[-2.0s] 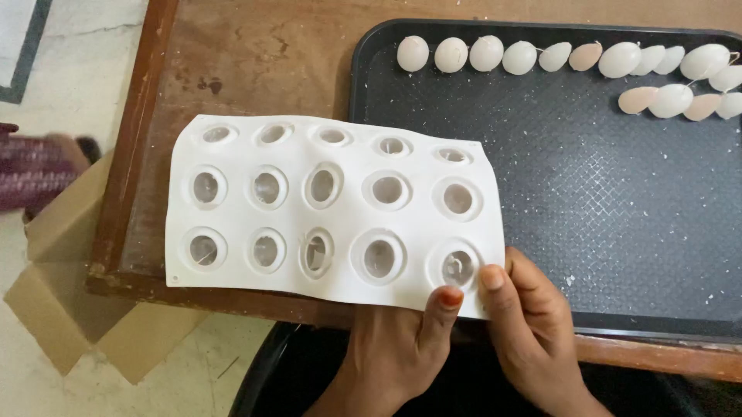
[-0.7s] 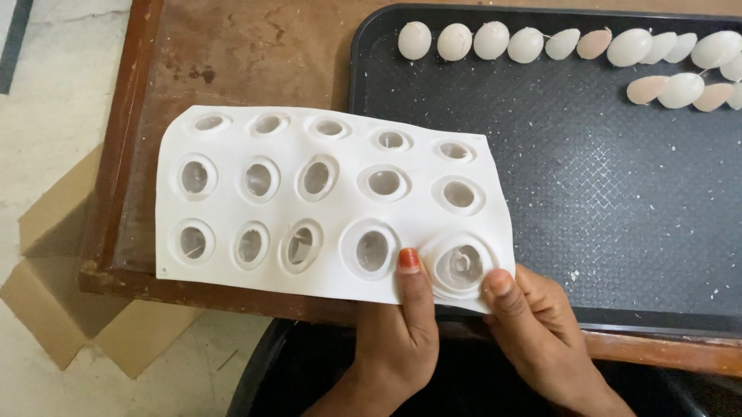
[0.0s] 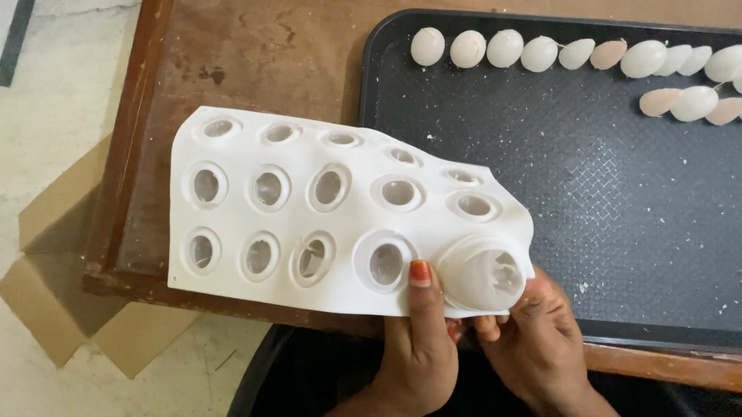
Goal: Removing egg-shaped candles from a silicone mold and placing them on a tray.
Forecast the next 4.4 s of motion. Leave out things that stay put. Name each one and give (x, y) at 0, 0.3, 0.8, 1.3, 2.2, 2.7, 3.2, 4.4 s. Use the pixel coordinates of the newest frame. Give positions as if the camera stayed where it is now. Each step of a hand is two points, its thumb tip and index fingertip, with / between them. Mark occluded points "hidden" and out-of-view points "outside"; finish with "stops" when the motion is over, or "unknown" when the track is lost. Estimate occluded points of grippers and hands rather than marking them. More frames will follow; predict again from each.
white egg-shaped candle: (487, 278) (487, 267) (480, 265) (496, 256) (480, 249) (507, 255) (517, 253) (551, 249)
left hand: (425, 267)/(464, 290) (441, 268)/(473, 279) (435, 261)/(451, 254) (440, 252)/(466, 276) (456, 255)/(463, 239) (451, 259)/(458, 241) (449, 270)/(446, 251) (449, 269)/(446, 260)
right hand: (538, 288)/(489, 294) (534, 282)/(489, 279) (532, 279)/(480, 275) (543, 263)/(488, 298) (467, 320)/(510, 202) (489, 283)/(512, 227) (513, 285)/(507, 229) (545, 261)/(534, 222)

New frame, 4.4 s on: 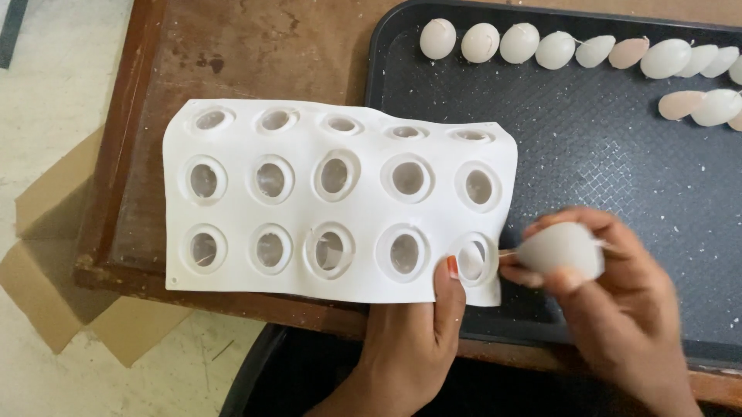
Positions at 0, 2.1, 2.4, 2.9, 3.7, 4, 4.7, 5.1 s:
white silicone mold: (339, 204) (360, 247) stops
white egg-shaped candle: (562, 254) (587, 232) (575, 249) (546, 264) (535, 285) (544, 276) (559, 245) (556, 230)
left hand: (456, 271)/(452, 261) outside/(508, 356) (583, 289)/(558, 214) (503, 241)/(520, 224) (484, 235)/(514, 244) (495, 238)/(523, 240) (549, 227)/(555, 209) (573, 227)/(581, 201)
right hand: (555, 266)/(545, 225) (563, 254)/(603, 205) (553, 274)/(592, 222) (550, 314)/(598, 253) (576, 344)/(615, 308) (562, 297)/(586, 284) (629, 240)/(592, 191) (543, 261)/(576, 184)

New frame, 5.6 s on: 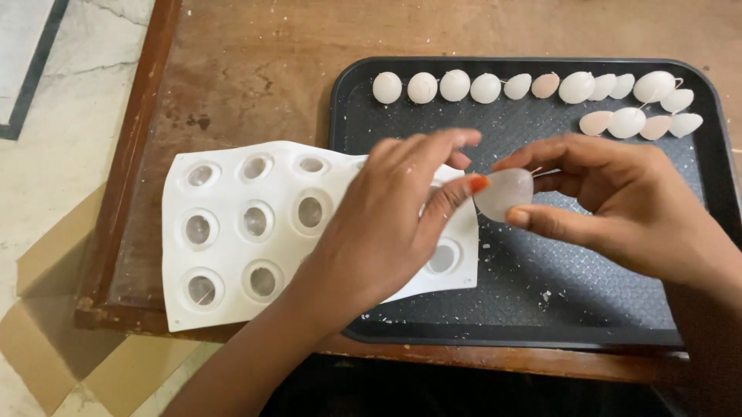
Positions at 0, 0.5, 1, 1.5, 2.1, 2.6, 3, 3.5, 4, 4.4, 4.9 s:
white silicone mold: (315, 229) (315, 229) (315, 229) (315, 229) (315, 229) (315, 229) (315, 229) (315, 229) (332, 244) (346, 245) (348, 247)
white egg-shaped candle: (504, 195) (502, 195) (500, 195) (505, 190) (507, 201) (513, 214) (515, 209) (511, 215) (508, 141) (399, 111) (390, 116)
left hand: (479, 186)/(474, 134) (508, 228)/(481, 175) (503, 229)/(475, 178) (501, 206)/(483, 169) (487, 201)/(492, 183) (500, 226)/(489, 182) (508, 232)/(488, 189) (514, 236)/(482, 193) (456, 256)/(411, 177) (448, 279)/(433, 209) (455, 282)/(434, 208)
right hand: (521, 225)/(504, 174) (533, 207)/(516, 170) (535, 233)/(520, 166) (514, 218)/(516, 168) (502, 250)/(518, 194) (582, 216)/(594, 199) (578, 216)/(594, 180) (567, 223)/(568, 160) (514, 175)/(508, 129) (410, 132)/(395, 86) (404, 133)/(384, 95)

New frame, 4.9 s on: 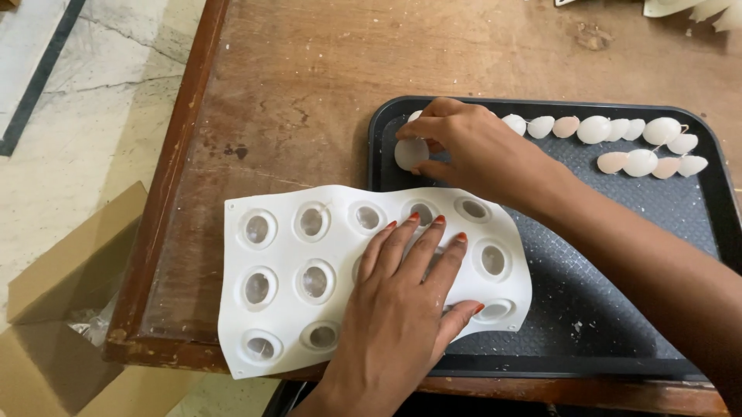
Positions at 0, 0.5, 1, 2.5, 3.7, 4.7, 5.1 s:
white silicone mold: (371, 276) (372, 275) (372, 281) (331, 166) (364, 230) (399, 308) (399, 308)
white egg-shaped candle: (412, 153) (451, 34) stops
white egg-shaped candle: (473, 208) (473, 208) (473, 208) hidden (520, 187) (541, 251) (541, 251)
black plastic tray: (552, 232) (552, 232) (552, 232) (509, 124) (507, 133) (520, 136) (543, 107)
left hand: (477, 311)/(457, 239) (479, 313)/(459, 238) (480, 319)/(461, 241) (406, 197)/(419, 133) (260, 266)/(198, 216) (343, 172)/(317, 169) (338, 100)/(324, 98)
right hand: (423, 168)/(405, 134) (446, 167)/(443, 132) (509, 200)/(504, 177) (508, 235)/(503, 217) (519, 253)/(519, 222) (585, 246)/(574, 226) (561, 237)/(554, 214)

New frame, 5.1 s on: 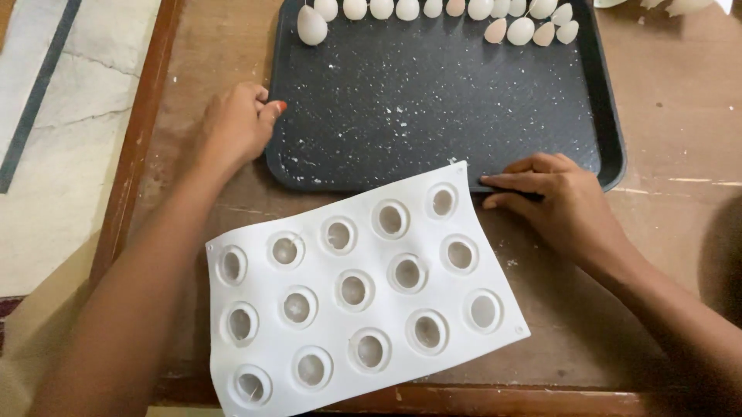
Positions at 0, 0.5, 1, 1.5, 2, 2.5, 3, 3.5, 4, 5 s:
white egg-shaped candle: (443, 202) (443, 202) (471, 214) (480, 224) (479, 222) (476, 230) (472, 237) (475, 239) (477, 226) (482, 232)
left hand: (279, 108)/(268, 108) (359, 210)/(336, 178) (457, 208)/(425, 204) (482, 219)/(452, 212) (467, 210)/(447, 222) (446, 205)/(442, 215) (431, 209)/(434, 220) (441, 208)/(441, 220) (448, 200)/(436, 217) (433, 209)/(449, 216)
right hand: (496, 202)/(487, 182) (473, 213)/(477, 212) (494, 243)/(476, 234) (480, 243)/(463, 226) (482, 247)/(472, 231) (480, 252)/(472, 226) (489, 252)/(476, 238) (495, 244)/(477, 232) (483, 243)/(475, 182) (491, 242)/(476, 224)

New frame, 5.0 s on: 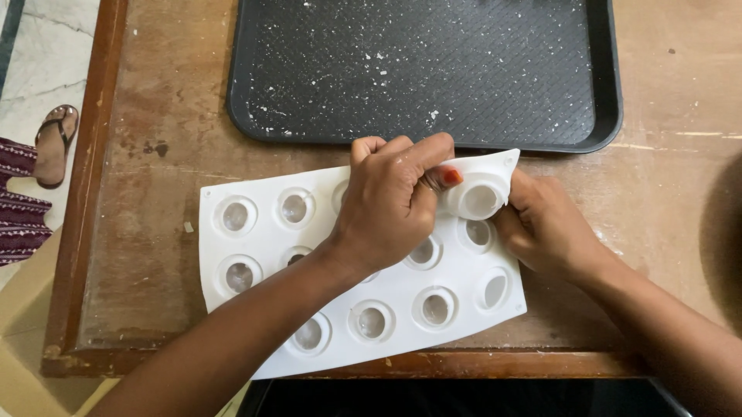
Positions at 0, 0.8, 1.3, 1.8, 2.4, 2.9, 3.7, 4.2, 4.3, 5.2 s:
left hand: (427, 174)/(444, 181) (432, 164)/(442, 177) (434, 168)/(445, 184) (431, 164)/(434, 183) (451, 148)/(439, 174) (473, 163)/(456, 182) (476, 165)/(456, 186) (473, 162)/(450, 188) (474, 161)/(450, 187) (474, 154)/(445, 182)
right hand: (491, 210)/(476, 191) (494, 213)/(484, 201) (487, 216)/(470, 200) (486, 211)/(474, 189) (479, 218)/(460, 199) (477, 233)/(492, 157) (519, 209)/(514, 188) (551, 188)/(528, 195) (547, 198)/(526, 191) (493, 232)/(516, 168)

